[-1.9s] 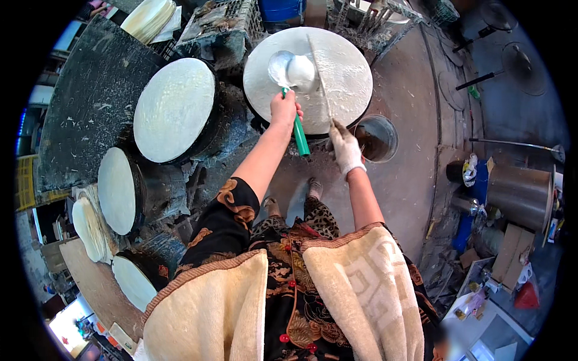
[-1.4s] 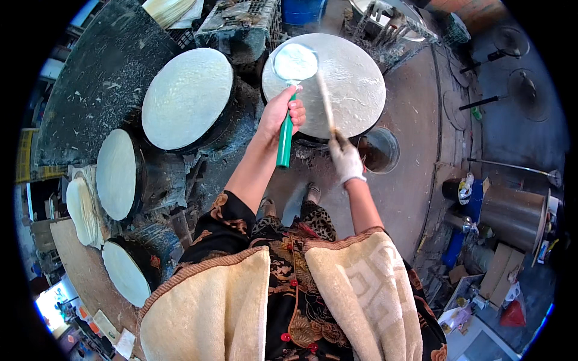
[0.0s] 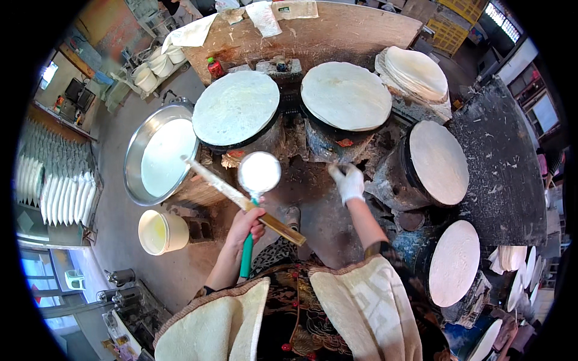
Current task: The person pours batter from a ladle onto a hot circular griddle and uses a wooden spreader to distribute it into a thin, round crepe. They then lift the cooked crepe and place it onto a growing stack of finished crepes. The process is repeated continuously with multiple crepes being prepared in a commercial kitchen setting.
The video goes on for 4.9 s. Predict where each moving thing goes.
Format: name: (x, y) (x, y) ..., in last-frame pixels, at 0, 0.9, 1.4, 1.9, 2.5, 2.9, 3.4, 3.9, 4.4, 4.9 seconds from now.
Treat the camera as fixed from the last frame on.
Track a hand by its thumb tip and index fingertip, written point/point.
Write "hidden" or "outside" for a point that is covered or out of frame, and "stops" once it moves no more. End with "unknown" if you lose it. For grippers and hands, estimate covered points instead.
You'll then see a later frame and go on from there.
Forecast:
metal ladle with green handle: (255, 198) (240, 135) (276, 106) (283, 93) (278, 101) (231, 131) (166, 178) (169, 178) (180, 172) (199, 165)
long flat wooden spreader: (242, 201) (229, 140) (266, 111) (275, 98) (273, 106) (229, 140) (162, 187) (166, 188) (177, 181) (185, 171)
thin round cooked crepe: (345, 96) (346, 74) (403, 37) (414, 70) (412, 66) stops
left hand: (261, 209)/(263, 202) (243, 143)/(246, 139) (277, 112)/(279, 109) (283, 100)/(285, 97) (282, 108)/(283, 106) (236, 137)/(237, 134) (170, 183)/(170, 182) (171, 184)/(174, 177) (183, 179)/(180, 183) (206, 164)/(206, 169)
right hand: (329, 169)/(333, 167) (350, 90)/(355, 86) (443, 37)/(450, 45) (447, 96)/(447, 104) (445, 98)/(451, 101) (345, 91)/(343, 88) (246, 166)/(241, 166) (219, 166)/(216, 164) (272, 159)/(268, 156) (220, 176)/(211, 168)

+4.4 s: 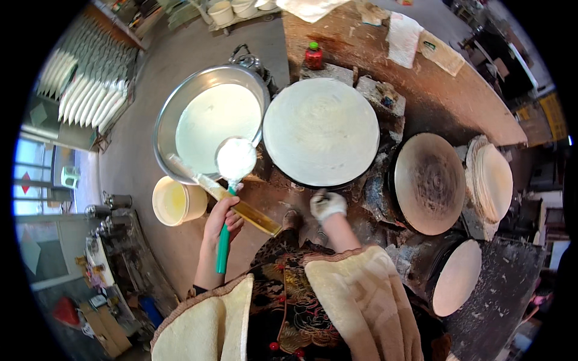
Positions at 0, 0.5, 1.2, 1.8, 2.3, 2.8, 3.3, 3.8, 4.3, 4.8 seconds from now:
metal ladle with green handle: (232, 187) (257, 185) (240, 178) (220, 197) (219, 198) (220, 200) (220, 210) (196, 169) (206, 161) (171, 98)
long flat wooden spreader: (226, 197) (237, 182) (306, 168) (314, 140) (309, 150) (325, 139) (315, 145) (294, 129) (233, 157) (206, 125)
left hand: (234, 198)/(228, 201) (266, 189)/(263, 192) (241, 177)/(246, 176) (223, 198)/(225, 200) (220, 199)/(226, 198) (223, 202)/(228, 201) (222, 212)/(228, 210) (194, 168)/(202, 166) (209, 162)/(210, 168) (173, 98)/(174, 101)
right hand: (329, 193)/(327, 189) (276, 211)/(268, 190) (354, 213)/(344, 210) (336, 170)/(337, 157) (336, 185)/(339, 173) (351, 168)/(349, 168) (335, 179)/(335, 166) (316, 179)/(312, 172) (253, 163)/(259, 162) (223, 150)/(226, 151)

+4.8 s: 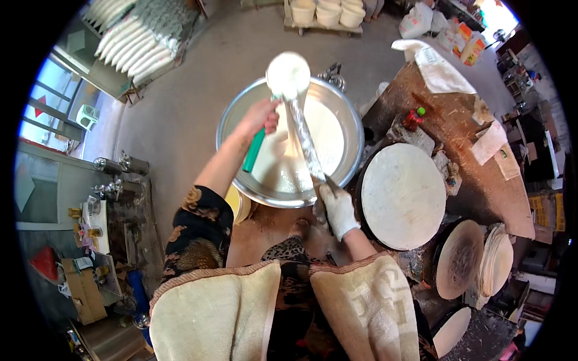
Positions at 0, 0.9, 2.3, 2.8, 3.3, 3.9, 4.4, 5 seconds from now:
metal ladle with green handle: (275, 100) (327, 138) (466, 255) (467, 225) (458, 211) (441, 220) (419, 241) (445, 232)
long flat wooden spreader: (308, 151) (397, 196) (452, 282) (455, 280) (458, 280) (457, 247) (455, 243) (444, 248)
left hand: (278, 101)/(278, 105) (327, 135)/(332, 142) (462, 249)/(469, 256) (460, 221)/(470, 223) (450, 208)/(461, 207) (432, 222)/(444, 216) (410, 246)/(422, 238) (440, 241)/(447, 230)
right hand: (324, 188)/(319, 186) (411, 251)/(406, 244) (434, 296)/(431, 293) (435, 294)/(433, 291) (443, 295)/(438, 293) (446, 279)/(440, 279) (453, 275)/(449, 272) (454, 277)/(451, 273)

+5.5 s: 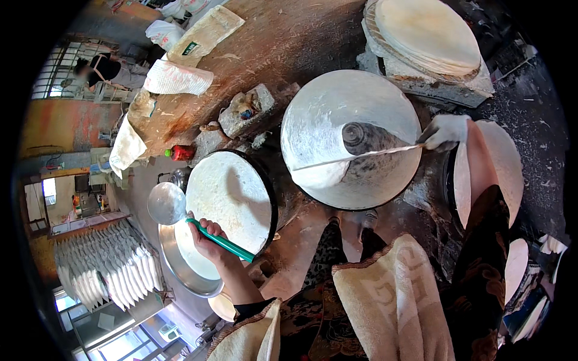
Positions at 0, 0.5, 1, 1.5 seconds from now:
metal ladle with green handle: (188, 219) (199, 215) (211, 217) (218, 209)
long flat wooden spreader: (359, 156) (354, 161) (370, 171) (311, 173)
left hand: (186, 224)/(189, 212) (196, 222)/(201, 206) (206, 223)/(213, 208) (216, 207)/(224, 197)
right hand: (426, 147)/(427, 150) (416, 141)/(419, 141) (442, 160)/(446, 156) (337, 219)/(343, 209)

